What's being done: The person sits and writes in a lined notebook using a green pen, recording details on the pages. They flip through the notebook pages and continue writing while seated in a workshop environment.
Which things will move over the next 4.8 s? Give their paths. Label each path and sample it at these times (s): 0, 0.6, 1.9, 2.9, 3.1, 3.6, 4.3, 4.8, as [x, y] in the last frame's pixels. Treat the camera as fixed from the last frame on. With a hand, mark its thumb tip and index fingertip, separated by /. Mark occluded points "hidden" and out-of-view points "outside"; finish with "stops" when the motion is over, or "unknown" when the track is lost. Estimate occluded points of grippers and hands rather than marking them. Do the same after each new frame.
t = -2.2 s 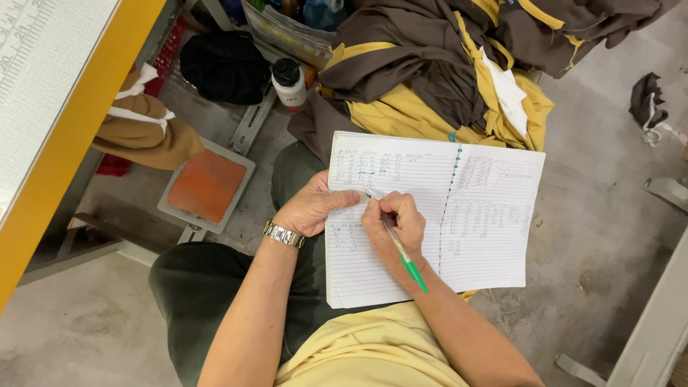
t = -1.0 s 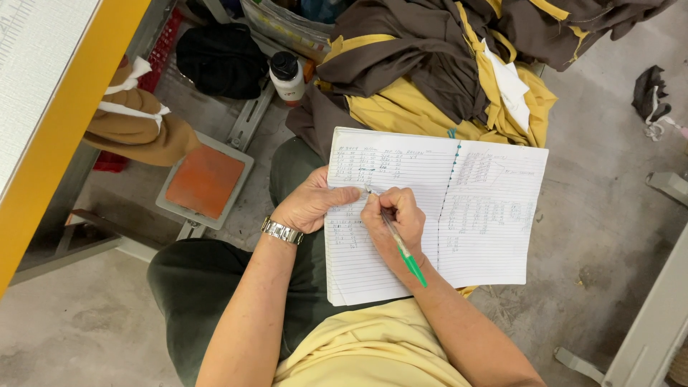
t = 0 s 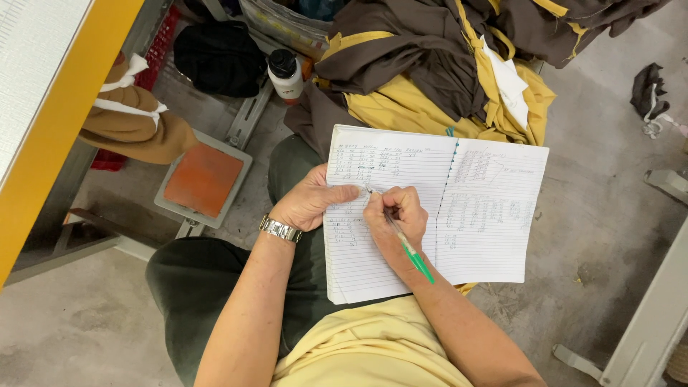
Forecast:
open lined notebook: [434, 212] [435, 212] outside outside outside outside outside outside
green-capped ballpoint pen: [403, 238] [440, 268] outside outside outside outside outside outside
left hand: [365, 189]/[369, 168] [354, 195]/[354, 176] outside outside outside outside outside outside
right hand: [379, 194]/[390, 208] [410, 200]/[415, 210] outside outside outside outside outside outside

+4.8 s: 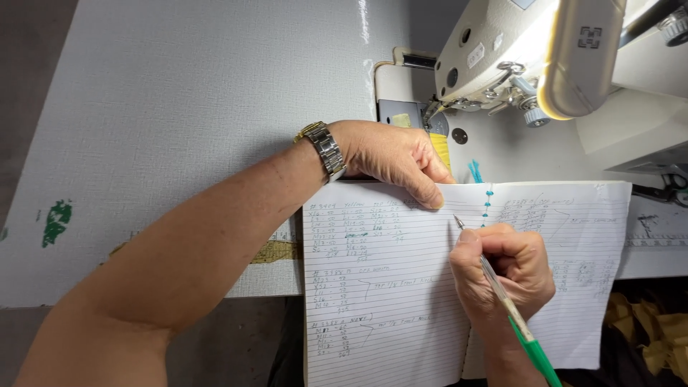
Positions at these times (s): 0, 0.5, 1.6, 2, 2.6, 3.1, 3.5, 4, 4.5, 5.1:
left hand: [438, 211]/[453, 218] [438, 212]/[453, 218] [440, 213]/[451, 222] [438, 212]/[445, 226] [435, 211]/[440, 226] [436, 211]/[441, 226] [437, 212]/[447, 227] stops
right hand: [469, 241]/[474, 260] [473, 237]/[474, 261] [467, 235]/[479, 256] [466, 242]/[482, 254] [461, 231]/[477, 251] [463, 235]/[480, 254] [467, 240]/[484, 254] [463, 238]/[482, 253] [471, 233]/[487, 252] [479, 233]/[494, 253]

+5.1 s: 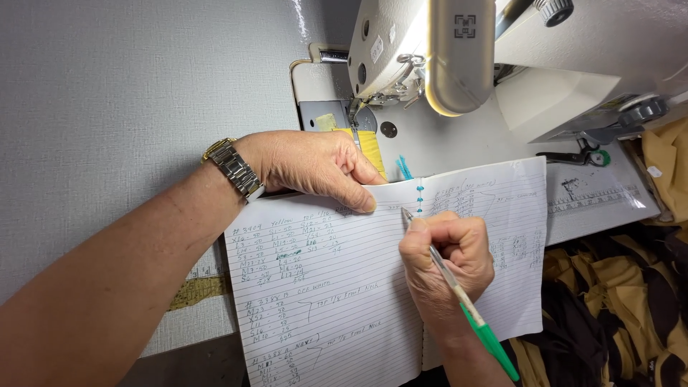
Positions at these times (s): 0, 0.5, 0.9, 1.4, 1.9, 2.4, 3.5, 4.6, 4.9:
green-capped ballpoint pen: [459, 293] [457, 290] [456, 290] [456, 288] [455, 283] [457, 279] [458, 288] [447, 300] [445, 298]
left hand: [369, 213]/[385, 226] [390, 136]/[396, 208] [390, 133]/[394, 211] [394, 153]/[387, 172] [396, 163]/[362, 169] [381, 201]/[365, 211] [376, 212]/[383, 218] [372, 214]/[383, 223] [371, 215]/[378, 224]
right hand: [416, 225]/[432, 243] [419, 228]/[430, 258] [420, 226]/[430, 255] [418, 224]/[431, 250] [418, 226]/[426, 257] [425, 228]/[428, 257] [418, 231]/[425, 253] [402, 236]/[419, 252] [399, 234]/[415, 250]

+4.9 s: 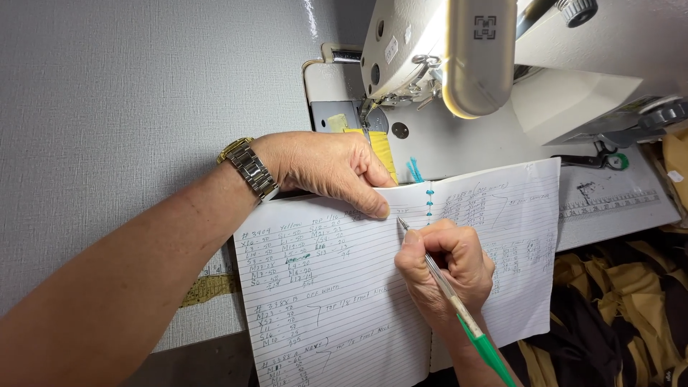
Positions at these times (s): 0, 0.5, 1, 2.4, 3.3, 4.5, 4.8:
left hand: [383, 217]/[390, 226] [383, 218]/[395, 226] [383, 217]/[391, 226] [383, 219]/[376, 224] [386, 221]/[378, 227] [382, 219]/[387, 229] [381, 219]/[394, 229]
right hand: [410, 237]/[426, 253] [414, 233]/[429, 255] [416, 236]/[431, 256] [424, 241]/[432, 260] [422, 243]/[437, 264] stops

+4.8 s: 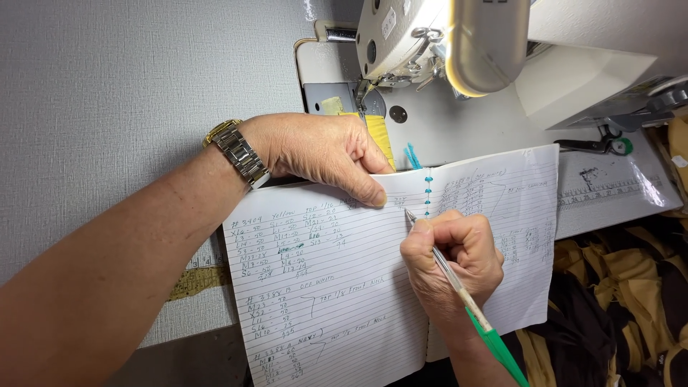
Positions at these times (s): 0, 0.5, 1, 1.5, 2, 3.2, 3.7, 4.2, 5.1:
left hand: [378, 206]/[391, 215] [381, 206]/[384, 217] [383, 206]/[391, 218] [382, 209]/[391, 218] [382, 209]/[387, 218] [380, 209]/[392, 217] [379, 209]/[393, 218] [378, 209]/[385, 218] [380, 209]/[369, 214]
right hand: [418, 231]/[437, 248] [413, 234]/[426, 250] [436, 233]/[449, 254] [421, 240]/[439, 259] [421, 236]/[436, 256] [428, 239]/[442, 261] [424, 239]/[438, 260] [428, 237]/[441, 260] [417, 213]/[435, 236]

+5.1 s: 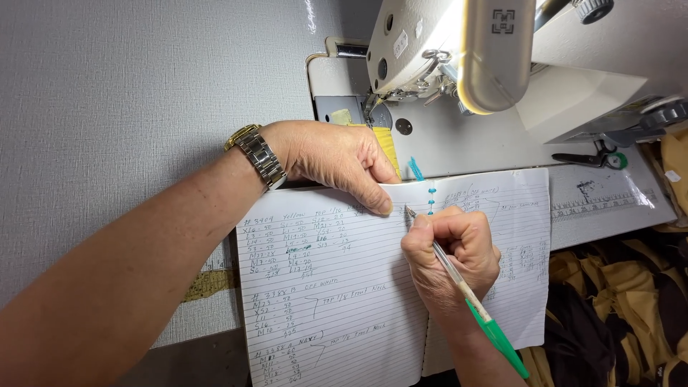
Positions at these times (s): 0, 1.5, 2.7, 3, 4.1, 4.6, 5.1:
green-capped ballpoint pen: [467, 291] [460, 313] [460, 310] [461, 315] [457, 307] [457, 305] [465, 309]
left hand: [385, 214]/[375, 219] [386, 215]/[397, 224] [387, 217]/[396, 224] [385, 217]/[393, 224] [383, 216]/[392, 223] [382, 217]/[388, 223] [382, 216]/[394, 222]
right hand: [420, 220]/[437, 242] [419, 246]/[437, 263] [421, 243]/[436, 265] [417, 249]/[435, 264] [410, 240]/[428, 258] [411, 243]/[428, 259] [424, 243]/[434, 261]

